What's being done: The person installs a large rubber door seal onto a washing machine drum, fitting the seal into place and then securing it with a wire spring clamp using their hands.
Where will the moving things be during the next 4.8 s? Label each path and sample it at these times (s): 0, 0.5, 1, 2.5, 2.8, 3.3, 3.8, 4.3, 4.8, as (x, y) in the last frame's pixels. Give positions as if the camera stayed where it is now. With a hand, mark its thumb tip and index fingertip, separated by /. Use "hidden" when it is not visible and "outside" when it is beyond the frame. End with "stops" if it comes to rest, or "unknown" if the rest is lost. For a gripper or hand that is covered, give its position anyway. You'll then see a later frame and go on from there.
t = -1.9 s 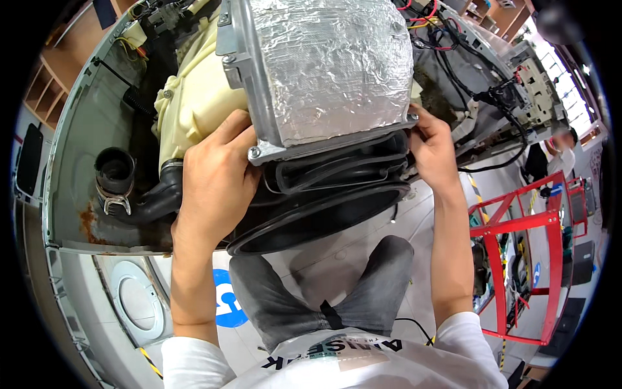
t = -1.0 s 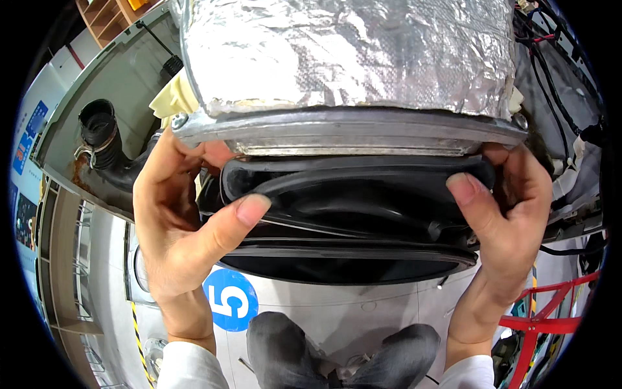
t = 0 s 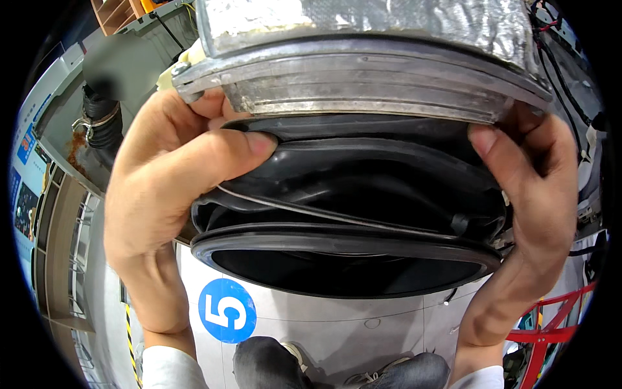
large black rubber door seal: (348, 219) (333, 218) (346, 225) (352, 222) (345, 220) (350, 224) (341, 220) (339, 212) (349, 216)
gray metal clamp band: (340, 217) (335, 195) (350, 193) (357, 185) (355, 176) (361, 187) (354, 196) (369, 128) (359, 140)
left hand: (230, 141)/(230, 98) (258, 122)/(261, 113) (238, 104)/(250, 103) (241, 102)/(245, 93) (238, 93)/(250, 93) (253, 106)/(241, 102) (273, 114)/(272, 88) (247, 92)/(263, 85) (237, 90)/(252, 86)
right hand: (471, 135)/(476, 103) (492, 112)/(478, 96) (486, 96)/(481, 82) (477, 83)/(471, 75) (485, 83)/(476, 69) (478, 88)/(477, 72) (501, 105)/(495, 67) (496, 80)/(484, 53) (467, 71)/(445, 55)

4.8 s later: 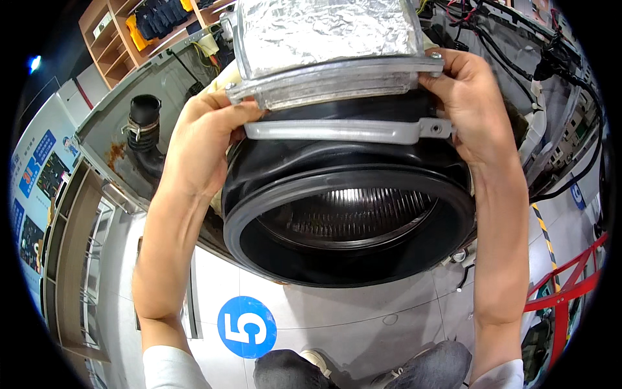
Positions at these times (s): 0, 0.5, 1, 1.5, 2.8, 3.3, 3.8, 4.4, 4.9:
large black rubber door seal: (348, 190) (353, 192) (343, 198) (349, 201) (355, 199) (373, 203) (387, 194) (404, 201) (392, 209)
gray metal clamp band: (345, 130) (346, 142) (353, 160) (353, 160) (353, 160) (353, 160) (353, 160) (353, 160) hidden
left hand: (256, 107)/(267, 105) (264, 112)/(271, 99) (260, 121)/(264, 104) (264, 140)/(259, 120) (272, 141)/(264, 127) (244, 167)/(228, 135) (404, 195)/(407, 170) (397, 172)/(414, 157) (406, 264)/(401, 236)
right hand: (414, 70)/(399, 62) (453, 73)/(423, 73) (426, 133)/(430, 95) (432, 122)/(439, 101) (423, 127)/(431, 100) (485, 142)/(489, 131) (459, 177)/(462, 163) (458, 248)/(472, 235) (409, 259)/(407, 256)

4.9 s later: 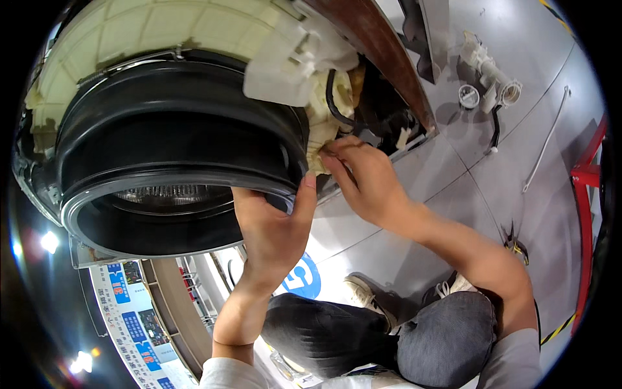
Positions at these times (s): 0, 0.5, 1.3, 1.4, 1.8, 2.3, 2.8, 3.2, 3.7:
large black rubber door seal: (183, 160) (188, 155) hidden hidden hidden (264, 131) (177, 161) (129, 203) (129, 203)
left hand: (308, 180)/(271, 150) (307, 179)/(293, 160) unknown
right hand: (330, 162)/(330, 156) (312, 145)/(315, 136) (560, 289)/(557, 290) (532, 327)/(530, 328) (467, 331)/(473, 330) (452, 317)/(456, 318) (547, 270)/(540, 280) unknown

